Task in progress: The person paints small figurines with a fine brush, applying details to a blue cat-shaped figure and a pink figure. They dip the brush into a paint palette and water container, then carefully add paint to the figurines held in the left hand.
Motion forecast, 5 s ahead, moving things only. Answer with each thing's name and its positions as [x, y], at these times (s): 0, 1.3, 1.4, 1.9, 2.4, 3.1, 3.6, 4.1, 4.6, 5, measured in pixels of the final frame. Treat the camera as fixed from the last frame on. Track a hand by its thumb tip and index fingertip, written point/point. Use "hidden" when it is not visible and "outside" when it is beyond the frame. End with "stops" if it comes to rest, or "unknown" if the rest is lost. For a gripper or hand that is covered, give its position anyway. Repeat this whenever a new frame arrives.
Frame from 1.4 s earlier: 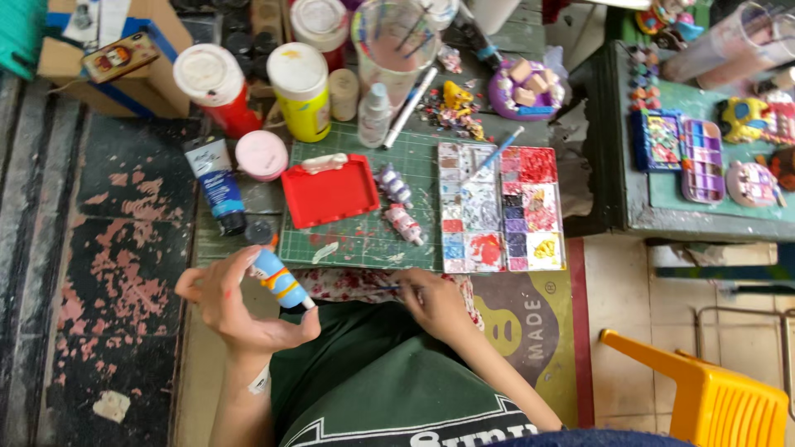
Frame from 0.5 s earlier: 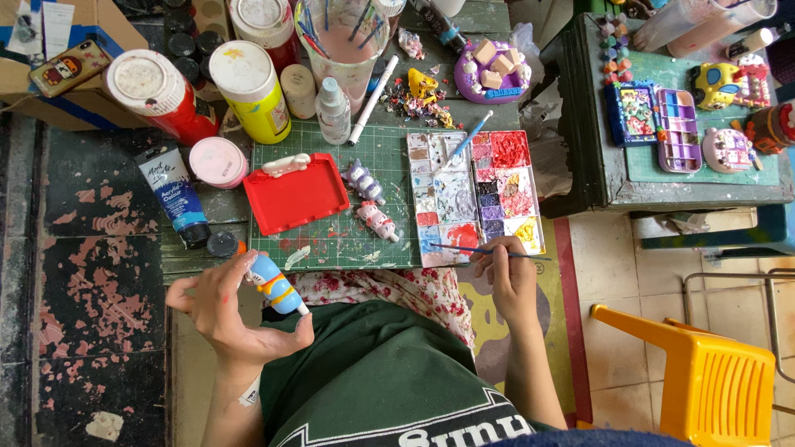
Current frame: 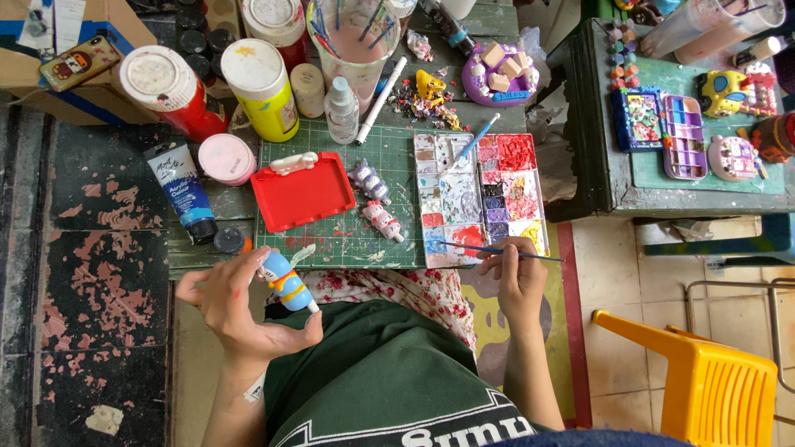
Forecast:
blue cat figurine: [286, 282] [350, 301] [352, 301] [359, 312] [363, 316] [362, 318] [362, 318] [362, 321] stops
long blue fine paintbrush: [497, 251] [469, 325] [471, 322] [476, 298] [471, 303] stops
left hand: [318, 300]/[264, 251] [384, 312]/[322, 283] [384, 312]/[327, 283] [380, 341]/[341, 272] [380, 356]/[355, 277] [382, 358]/[353, 280] [380, 357]/[352, 281] [380, 358]/[352, 284] stops
right hand: [509, 245]/[498, 247] [420, 328]/[433, 318] [421, 324]/[434, 317] [426, 305]/[442, 295] [419, 316]/[434, 307] [413, 318]/[428, 307] stops

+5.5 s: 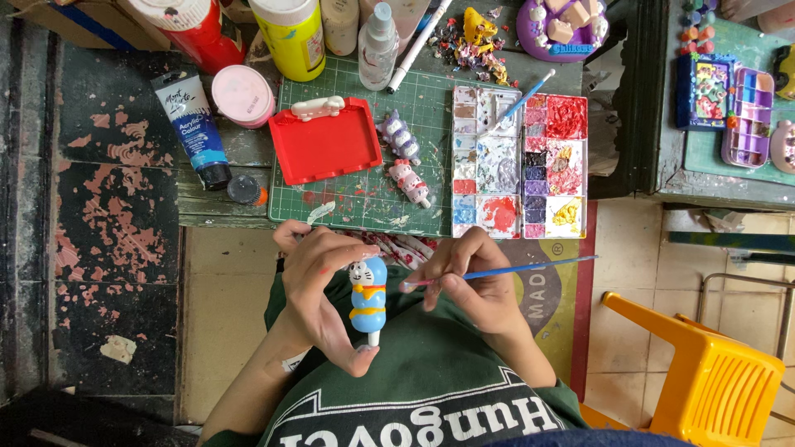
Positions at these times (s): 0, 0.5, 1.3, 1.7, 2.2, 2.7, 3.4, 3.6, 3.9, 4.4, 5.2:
blue cat figurine: [368, 297] [371, 312] [374, 332] [375, 332] [375, 334] [372, 333] [371, 331] [372, 331] [372, 335] stops
long blue fine paintbrush: [499, 271] [499, 295] [496, 298] [494, 295] [493, 297] [491, 301] [489, 301] [489, 296] [490, 296] [489, 295] [488, 285]
left hand: [382, 343]/[364, 250] [374, 364]/[378, 269] [344, 396]/[394, 295] [345, 397]/[396, 295] [344, 397]/[395, 299] [343, 398]/[392, 299] [342, 394]/[390, 297] [342, 393]/[390, 296] [342, 395]/[393, 298] stops
right hand: [445, 277]/[459, 272] [432, 313]/[453, 298] [428, 332]/[448, 315] [423, 331]/[445, 314] [422, 334]/[443, 318] [419, 340]/[441, 322] [418, 342]/[440, 324] [423, 332]/[447, 317] [425, 332]/[444, 315] [421, 334]/[442, 316] [428, 321]/[445, 303]

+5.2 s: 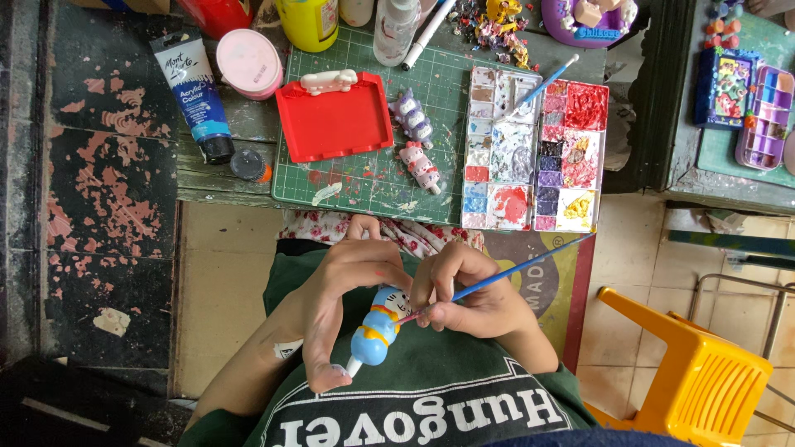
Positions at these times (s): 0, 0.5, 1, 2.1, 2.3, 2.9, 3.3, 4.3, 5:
blue cat figurine: [379, 327] [390, 284] [380, 253] [360, 251] [363, 267] [378, 305] [378, 306] stops
long blue fine paintbrush: [496, 278] [523, 247] [481, 286] [488, 290] [492, 254] [489, 252] [491, 260] [510, 251] [486, 240]
left hand: [347, 385]/[401, 292] [414, 308]/[384, 245] [404, 277]/[362, 226] [390, 282]/[343, 219] [380, 300]/[357, 226] [369, 361]/[389, 261] [370, 362]/[388, 262] [371, 360]/[383, 264] [375, 363]/[384, 270]
right hand: [433, 311]/[451, 294] [487, 230]/[497, 230] [413, 278]/[418, 259] [424, 258]/[418, 252] [466, 248]/[442, 250] [430, 288]/[443, 275] [423, 295]/[439, 283] [445, 288]/[455, 276] [429, 295]/[433, 280]

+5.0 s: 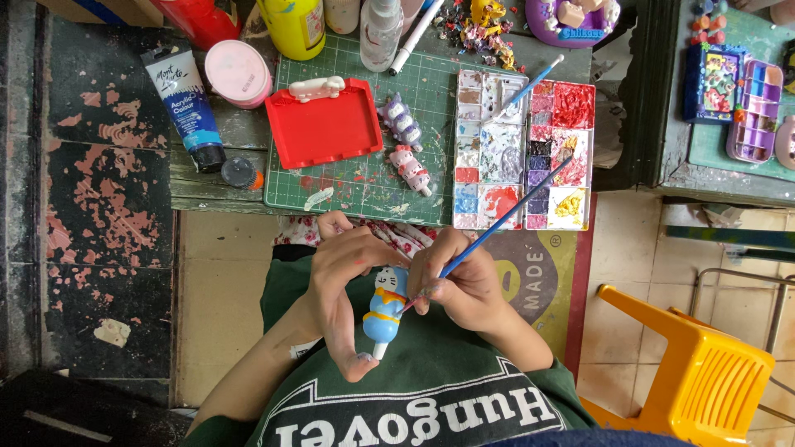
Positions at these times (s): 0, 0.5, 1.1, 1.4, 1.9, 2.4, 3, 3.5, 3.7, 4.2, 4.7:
blue cat figurine: [386, 307] [386, 307] [385, 304] [382, 303] [382, 303] [371, 290] [341, 280] [358, 274] [364, 287] [373, 298] [372, 299]
long blue fine paintbrush: [487, 233] [486, 236] [491, 233] [499, 244] [502, 242] [566, 201] [529, 185] [546, 199] [515, 231] [477, 223] [477, 223]
left hand: [384, 357]/[389, 266] [382, 357]/[389, 266] [380, 358]/[390, 262] [378, 357]/[388, 263] [378, 355]/[390, 261] [378, 338]/[375, 245] [358, 318]/[338, 232] [368, 312]/[355, 231] [366, 331]/[367, 243] [367, 350]/[382, 255] [365, 352]/[380, 258]
right hand: [434, 289]/[437, 275] [430, 290]/[434, 281] [441, 281]/[440, 275] [442, 292]/[439, 283] [443, 287]/[439, 280] [516, 181]/[514, 182] [480, 192]/[491, 194] [495, 195]/[499, 196] [472, 252]/[469, 252] [421, 270]/[420, 267] [421, 268]/[420, 264]

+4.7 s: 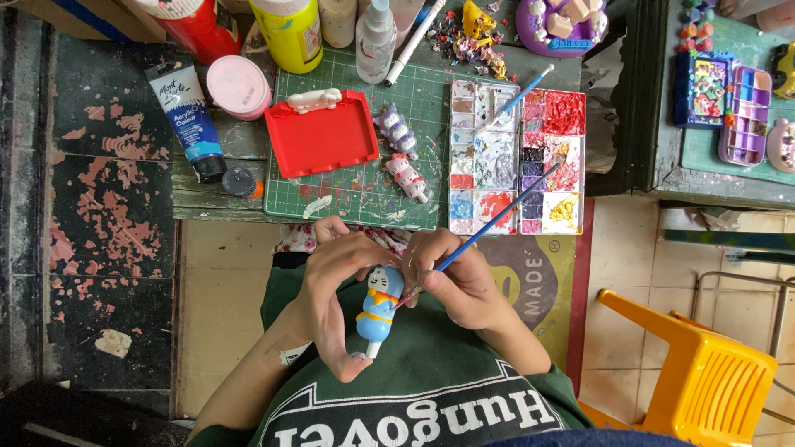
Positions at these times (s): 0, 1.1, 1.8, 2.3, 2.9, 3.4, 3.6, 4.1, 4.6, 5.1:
blue cat figurine: [379, 307] [375, 302] [377, 288] [373, 290] [365, 283] [373, 275] [374, 271] [378, 243] [367, 242] [368, 230]
long blue fine paintbrush: [481, 232] [488, 234] [507, 269] [501, 264] [518, 249] [495, 250] [498, 255] [462, 273] [461, 275] [453, 270]
left hand: [373, 359]/[387, 266] [373, 352]/[381, 260] [400, 323]/[366, 249] [398, 325]/[362, 251] [391, 308]/[349, 244] [397, 301]/[358, 239] [398, 296]/[360, 237] [393, 264]/[368, 212] [389, 270]/[352, 211] [384, 245]/[350, 193]
right hand: [427, 276]/[426, 272] [445, 267]/[443, 265] [436, 282]/[441, 276] [433, 274]/[440, 272] [480, 253]/[479, 249] [452, 259]/[453, 256] [456, 259]/[458, 253] [405, 270]/[415, 248] [398, 277]/[415, 255] [395, 255]/[410, 242]

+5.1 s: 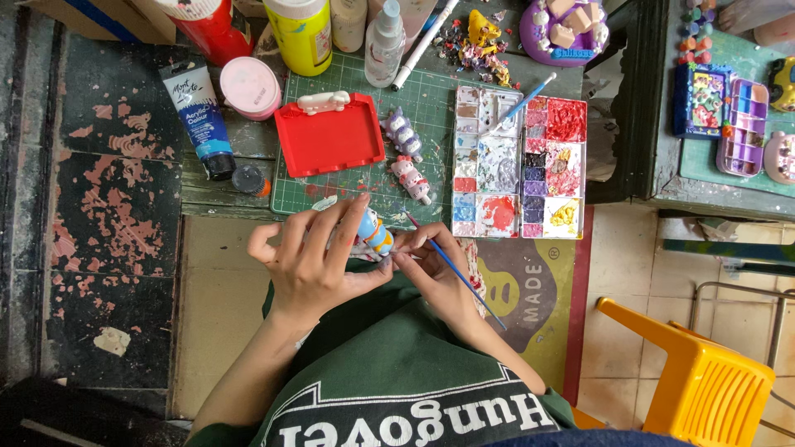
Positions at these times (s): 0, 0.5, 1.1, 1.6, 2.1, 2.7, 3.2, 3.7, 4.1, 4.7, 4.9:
blue cat figurine: [374, 232] [370, 230] [382, 261] [385, 270] stops
long blue fine paintbrush: [457, 273] [456, 276] [500, 259] [506, 271] [505, 271] [506, 270] [505, 269] [505, 271] [505, 269] [506, 266] [510, 264]
left hand: [390, 247]/[358, 196] [391, 248]/[348, 190] [409, 272]/[369, 233] [412, 284]/[374, 245] [415, 287]/[374, 245] [412, 282]/[375, 247] [412, 282]/[372, 245] [410, 283]/[372, 248] [411, 281]/[373, 248] [406, 276]/[369, 247] [406, 275]/[368, 245]
right hand: [400, 258]/[415, 245] [408, 255]/[414, 243] [456, 271]/[462, 261] [450, 282]/[465, 272] [447, 279]/[463, 272] [447, 277]/[463, 270] [448, 273]/[463, 267] [447, 279]/[460, 272] [446, 274]/[460, 268] [449, 271]/[462, 265] [454, 267]/[465, 261]

